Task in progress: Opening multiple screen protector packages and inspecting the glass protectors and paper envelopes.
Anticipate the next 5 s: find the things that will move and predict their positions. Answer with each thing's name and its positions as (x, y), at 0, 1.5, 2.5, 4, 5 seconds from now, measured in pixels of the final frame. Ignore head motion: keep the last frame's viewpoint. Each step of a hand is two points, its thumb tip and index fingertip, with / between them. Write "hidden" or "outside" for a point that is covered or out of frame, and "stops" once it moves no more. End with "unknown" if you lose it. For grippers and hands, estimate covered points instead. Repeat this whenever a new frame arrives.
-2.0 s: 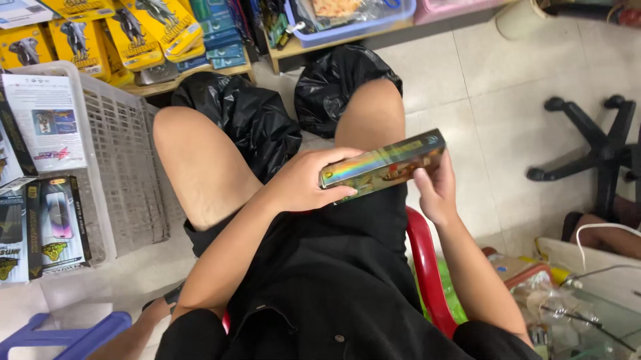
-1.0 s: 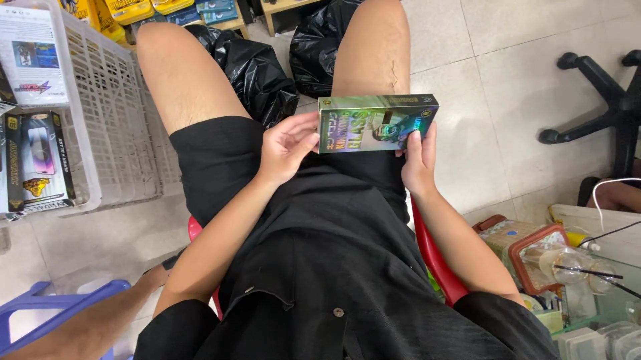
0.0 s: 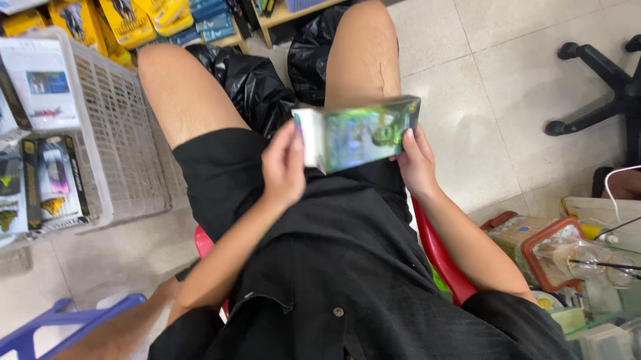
holographic King Kong Glass box: (359, 134) (333, 198) (316, 192) (320, 179) (322, 170)
left hand: (301, 142)/(304, 121) (344, 194)/(363, 172) (306, 170)/(311, 171) (287, 204)/(292, 177) (283, 213)/(306, 164)
right hand: (410, 129)/(399, 118) (381, 181)/(382, 169) (350, 204)/(348, 184) (363, 165)/(354, 158) (359, 157)/(353, 153)

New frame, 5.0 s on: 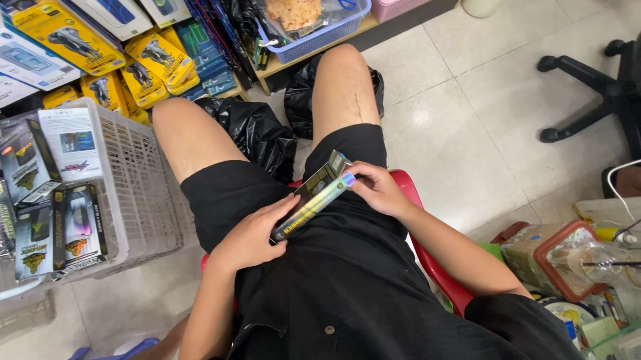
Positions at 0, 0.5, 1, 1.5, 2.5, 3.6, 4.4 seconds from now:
holographic King Kong Glass box: (312, 198) (312, 195) (294, 190) (255, 199) (226, 228) (220, 232) (220, 232)
stack of white paper envelopes: hidden hidden (384, 159) (389, 153) (347, 182) (331, 182) (331, 182)
white paper envelope marked 6P: hidden hidden hidden hidden hidden (317, 219) (339, 223)
left hand: (282, 242)/(298, 195) (299, 197)/(298, 155) (235, 169)/(260, 155) (181, 203)/(216, 183) (200, 220)/(189, 199) (311, 267)/(349, 214) (333, 263)/(356, 197)
right hand: (350, 184)/(343, 181) (364, 179)/(349, 155) (394, 157)/(384, 143) (415, 149)/(404, 135) (371, 166)/(374, 142) (338, 195)/(353, 180) (438, 332)/(453, 351)

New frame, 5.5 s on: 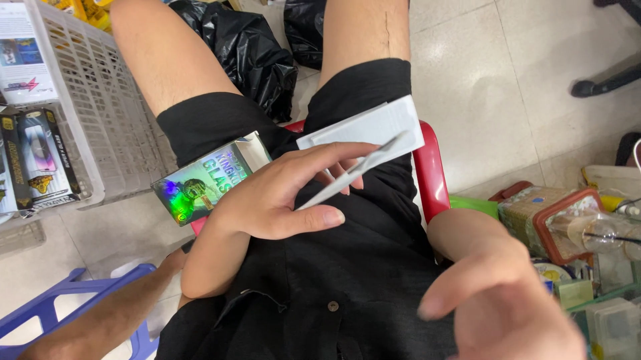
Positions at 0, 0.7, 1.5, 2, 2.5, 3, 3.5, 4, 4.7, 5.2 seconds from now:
white paper envelope marked 6P: (351, 174) (345, 202) (338, 209) (341, 207) (346, 203) (349, 204) (363, 184) (345, 194) (350, 194) (350, 200)
black glass screen protector: hidden hidden hidden hidden (383, 186) (379, 187) (420, 149) (405, 167) (384, 190) (389, 201)
left hand: (339, 220)/(372, 145) (337, 242)/(369, 171) (336, 242)/(366, 175) (338, 235)/(365, 171) (333, 237)/(366, 176) (337, 242)/(372, 179) (331, 228)/(362, 184) (344, 222)/(379, 189) (349, 221)/(372, 161) (336, 219)/(361, 152)
right hand: (472, 329)/(468, 334) (388, 189)/(396, 178) (385, 208)/(378, 196) (374, 201)/(387, 185) (369, 203)/(379, 187) (382, 199)/(388, 183) (428, 158)/(443, 134) (390, 175)/(383, 162) (420, 192)/(407, 174) (420, 217)/(408, 179)

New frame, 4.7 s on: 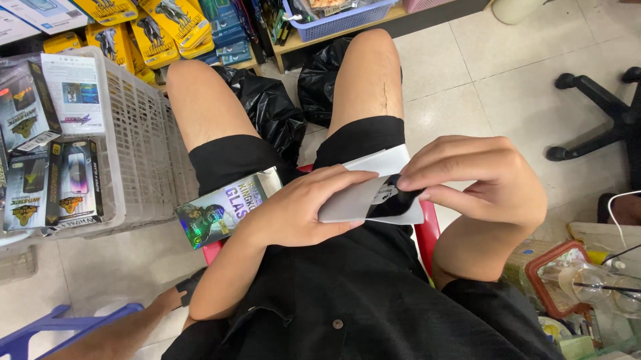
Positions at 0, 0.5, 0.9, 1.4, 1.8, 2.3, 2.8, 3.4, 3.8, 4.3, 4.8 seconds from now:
white paper envelope marked 6P: (361, 201) (361, 205) (357, 200) (361, 188) (363, 183) (329, 148) (329, 150) (277, 141) (290, 212) (300, 145) (330, 142)
black glass screen protector: (389, 198) (393, 205) (387, 194) (379, 181) (397, 168) (485, 139) (350, 173) (280, 131) (286, 131) (330, 158) (345, 178)
left hand: (358, 227)/(378, 176) (347, 226)/(370, 167) (353, 226)/(375, 172) (355, 205)/(370, 175) (356, 200)/(373, 173) (321, 149)/(361, 151) (313, 162)/(375, 153) (234, 121)/(301, 100) (243, 126)/(294, 118) (292, 147)/(346, 151) (311, 167)/(362, 175)
right hand: (419, 197)/(407, 181) (419, 218)/(409, 183) (405, 204)/(413, 195) (408, 188)/(405, 169) (430, 157)/(436, 146) (561, 115)/(588, 108) (373, 133)/(380, 121) (291, 250)/(259, 213) (304, 248)/(263, 198) (368, 197)/(311, 136) (404, 153)/(358, 94)

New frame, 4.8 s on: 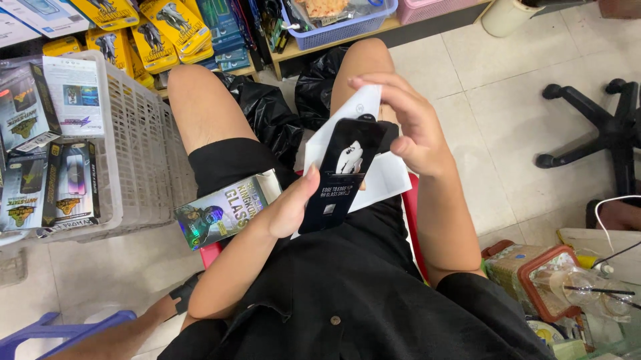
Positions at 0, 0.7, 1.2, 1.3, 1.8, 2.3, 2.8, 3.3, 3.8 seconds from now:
white paper envelope marked 6P: (329, 140) (292, 218) (307, 128) (308, 128) (324, 172) (328, 175) (319, 169) (337, 174) (341, 175)
black glass screen protector: (343, 174) (291, 143) (329, 170) (329, 172) (358, 177) (363, 177) (363, 173) (478, 137) (475, 142)
left hand: (310, 164)/(359, 173) (248, 136)/(295, 128) (291, 153)/(342, 157) (296, 156)/(350, 168) (332, 194)/(347, 179) (317, 169)/(325, 160) (302, 156)/(308, 158) (333, 171)/(331, 163) (337, 173)/(334, 164)
right hand: (401, 148)/(357, 92) (313, 251)/(267, 197) (373, 184)/(314, 125) (380, 170)/(327, 97) (367, 148)/(377, 107) (367, 156)/(387, 87) (381, 154)/(385, 105) (578, 138)/(601, 107) (569, 147)/(591, 131)

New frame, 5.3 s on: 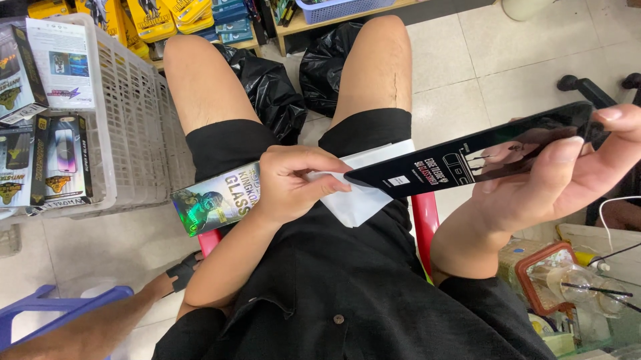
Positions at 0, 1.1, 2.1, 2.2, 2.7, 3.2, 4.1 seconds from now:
white paper envelope marked 6P: (349, 198) (324, 141) (340, 155) (345, 162) (350, 147) (354, 143) (355, 145)
black glass screen protector: (471, 154) (423, 161) (371, 186) (381, 169) (385, 130) (395, 118) (400, 113)
left hand: (344, 182)/(343, 167) (359, 171)/(356, 159) (350, 178)/(348, 174) (355, 174)/(347, 159) (336, 147)/(330, 137) (347, 162)/(342, 130) (337, 154)/(334, 140)
right hand: (576, 140)/(597, 117) (475, 151)/(516, 134) (381, 174)/(383, 172) (380, 167)/(388, 161) (389, 137)/(416, 111) (406, 123)/(420, 106) (392, 128)/(408, 99)

